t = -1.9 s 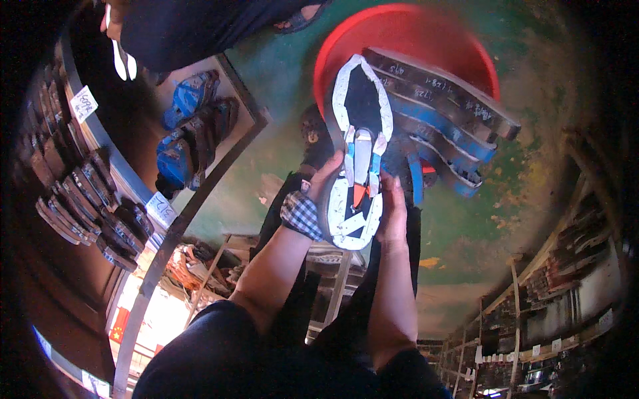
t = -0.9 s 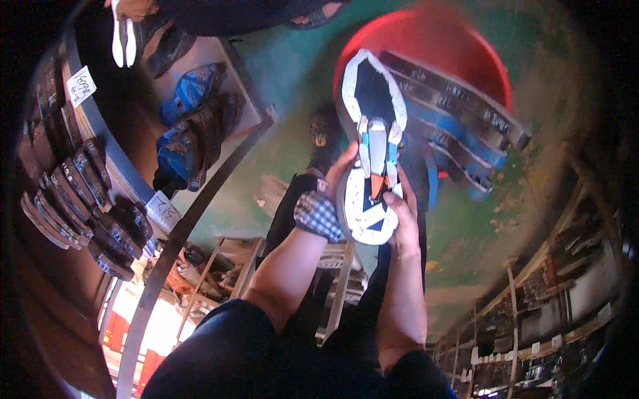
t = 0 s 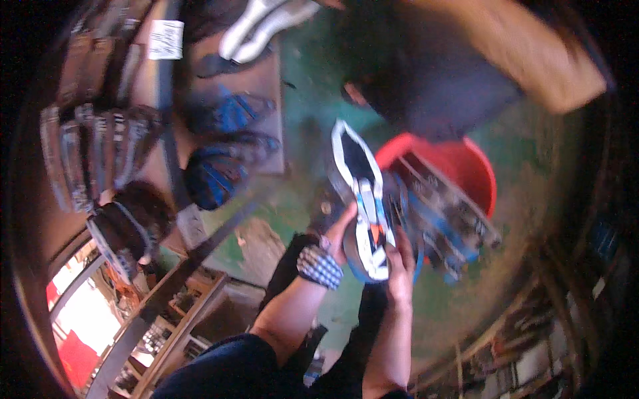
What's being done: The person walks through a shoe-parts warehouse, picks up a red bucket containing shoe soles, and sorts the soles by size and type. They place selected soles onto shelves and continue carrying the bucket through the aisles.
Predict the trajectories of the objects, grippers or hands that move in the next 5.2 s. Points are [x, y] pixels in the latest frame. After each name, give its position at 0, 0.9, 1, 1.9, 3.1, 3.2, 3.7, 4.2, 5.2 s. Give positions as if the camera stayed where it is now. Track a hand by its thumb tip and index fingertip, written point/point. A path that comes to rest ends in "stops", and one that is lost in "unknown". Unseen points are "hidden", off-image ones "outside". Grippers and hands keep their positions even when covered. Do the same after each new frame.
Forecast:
sole mold with white rim and orange insert: [365, 204] [370, 219] [380, 225] [406, 235] [359, 121] stops
blue-edged sole mold with plain white face: [401, 214] [401, 214] [401, 214] [401, 214] [386, 240] [386, 238] [369, 242] [356, 237] [396, 271]
left hand: [350, 202]/[372, 202] [334, 197]/[370, 197] [333, 197]/[373, 197] [324, 186]/[366, 174] [380, 241]/[383, 240] [382, 244]/[383, 243] [382, 240]/[381, 246] [377, 242]/[374, 243] [389, 308]/[395, 273]
right hand: [388, 245]/[400, 227] [390, 288]/[381, 261] [391, 288]/[380, 258] [390, 272]/[377, 242] [388, 291]/[406, 286] [389, 291]/[404, 287] [368, 295]/[384, 293] [398, 279]/[388, 280] [438, 273]/[416, 252]

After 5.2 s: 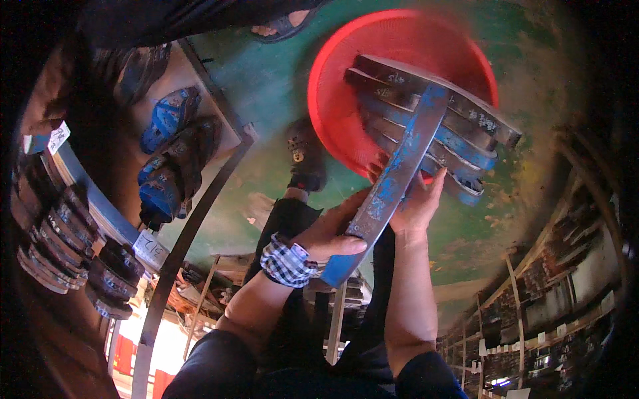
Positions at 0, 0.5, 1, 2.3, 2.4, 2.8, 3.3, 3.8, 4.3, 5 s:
blue-edged sole mold with plain white face: [391, 185] [359, 170] [350, 159] [325, 142] [328, 141] [345, 136] [328, 222] [289, 268] [266, 273] [218, 274]
left hand: [361, 246]/[373, 189] [304, 190]/[335, 172] [290, 172]/[325, 156] [283, 135]/[356, 130] [281, 133]/[352, 125] [292, 126]/[337, 112] [267, 241]/[304, 210] [246, 293]/[284, 242] [214, 304]/[271, 258] [165, 295]/[240, 263]
right hand: [442, 168]/[400, 149] [373, 177]/[387, 186] [380, 181]/[412, 162] [397, 156]/[392, 144] [392, 158]/[388, 142] [388, 172]/[379, 141] [369, 191]/[381, 173] [282, 257]/[313, 189] [269, 263]/[303, 188] [229, 239]/[288, 177]

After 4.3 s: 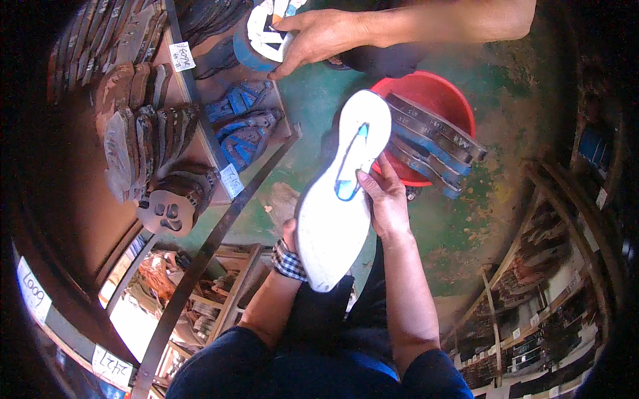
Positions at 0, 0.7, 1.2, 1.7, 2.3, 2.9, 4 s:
blue-edged sole mold with plain white face: [341, 192] [314, 185] [317, 184] [315, 184] [318, 181] [325, 186] [355, 204]
left hand: [290, 217]/[331, 198] [259, 198]/[326, 184] [264, 209]/[306, 188] [264, 210]/[305, 189] [275, 212]/[308, 191] [286, 217]/[316, 200] [322, 198]/[353, 194]
right hand: [358, 173]/[372, 148] [334, 161]/[363, 143] [334, 158]/[356, 142] [331, 154]/[350, 138] [331, 152]/[340, 138] [341, 147]/[344, 148] [371, 276]/[398, 258]

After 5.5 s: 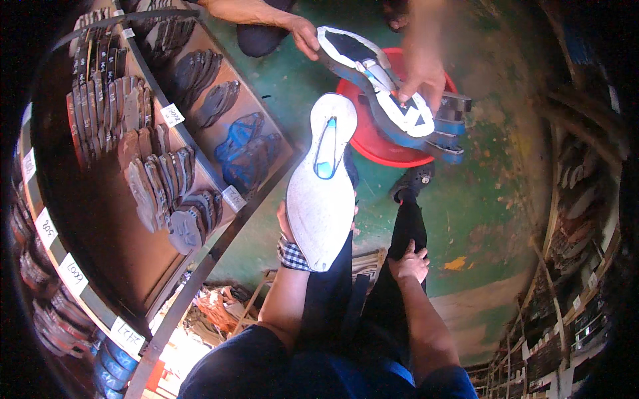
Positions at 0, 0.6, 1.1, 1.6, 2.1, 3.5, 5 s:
blue-edged sole mold with plain white face: [323, 185] [321, 190] [322, 199] [284, 181] [274, 171] [303, 182] [315, 191]
left hand: [278, 196]/[341, 181] [276, 204]/[333, 185] [282, 220]/[316, 199] [242, 194]/[300, 175] [231, 186]/[289, 168] [253, 206]/[291, 184] [283, 217]/[313, 202]
right hand: [391, 259]/[415, 241] [394, 231]/[410, 210] [350, 191]/[349, 182] [367, 198]/[367, 173] [318, 173]/[293, 138] [330, 175]/[310, 144] [349, 198]/[326, 162]

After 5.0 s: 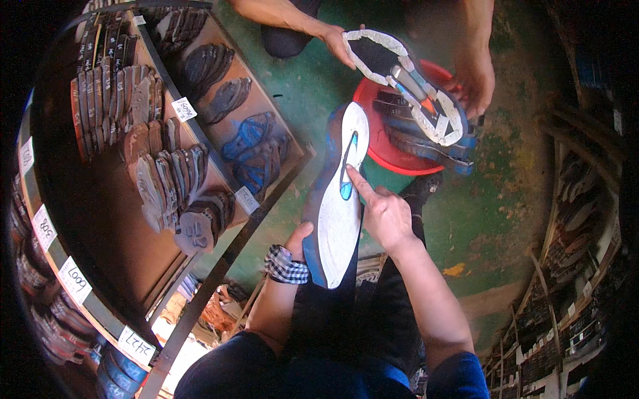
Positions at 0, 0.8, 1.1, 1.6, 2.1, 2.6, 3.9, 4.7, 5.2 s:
blue-edged sole mold with plain white face: [337, 197] [356, 194] [377, 191] [407, 174] [399, 165] [411, 161] [396, 149] [427, 152] [427, 152]
left hand: [307, 223]/[333, 207] [323, 186]/[349, 185] [340, 173]/[363, 175] [329, 164]/[386, 158] [312, 157]/[384, 147] [332, 151]/[383, 137] [369, 123]/[386, 128] [373, 141]/[362, 136] unknown
right hand: [371, 205]/[352, 169] [384, 284]/[411, 263] [387, 277]/[418, 254] [394, 271]/[421, 249] [394, 270]/[419, 250] [393, 270]/[419, 250] [394, 269]/[417, 251] [414, 254]/[437, 234] [472, 222]/[475, 212]

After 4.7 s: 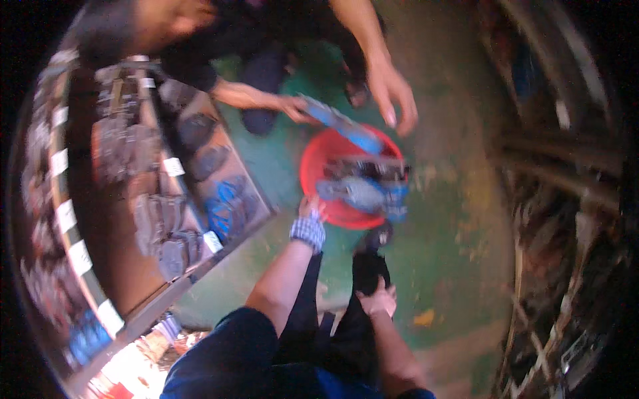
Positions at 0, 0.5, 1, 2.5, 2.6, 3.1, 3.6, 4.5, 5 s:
left hand: [313, 196]/[309, 193] [49, 127]/[40, 111] [124, 141]/[120, 133] [249, 288]/[254, 284] [251, 287]/[255, 284] [254, 275]/[258, 272] [275, 273]/[278, 270] [335, 223]/[330, 228] [302, 245]/[292, 243]
right hand: [360, 294]/[384, 276] [414, 260]/[420, 251] [454, 293]/[453, 287] unknown

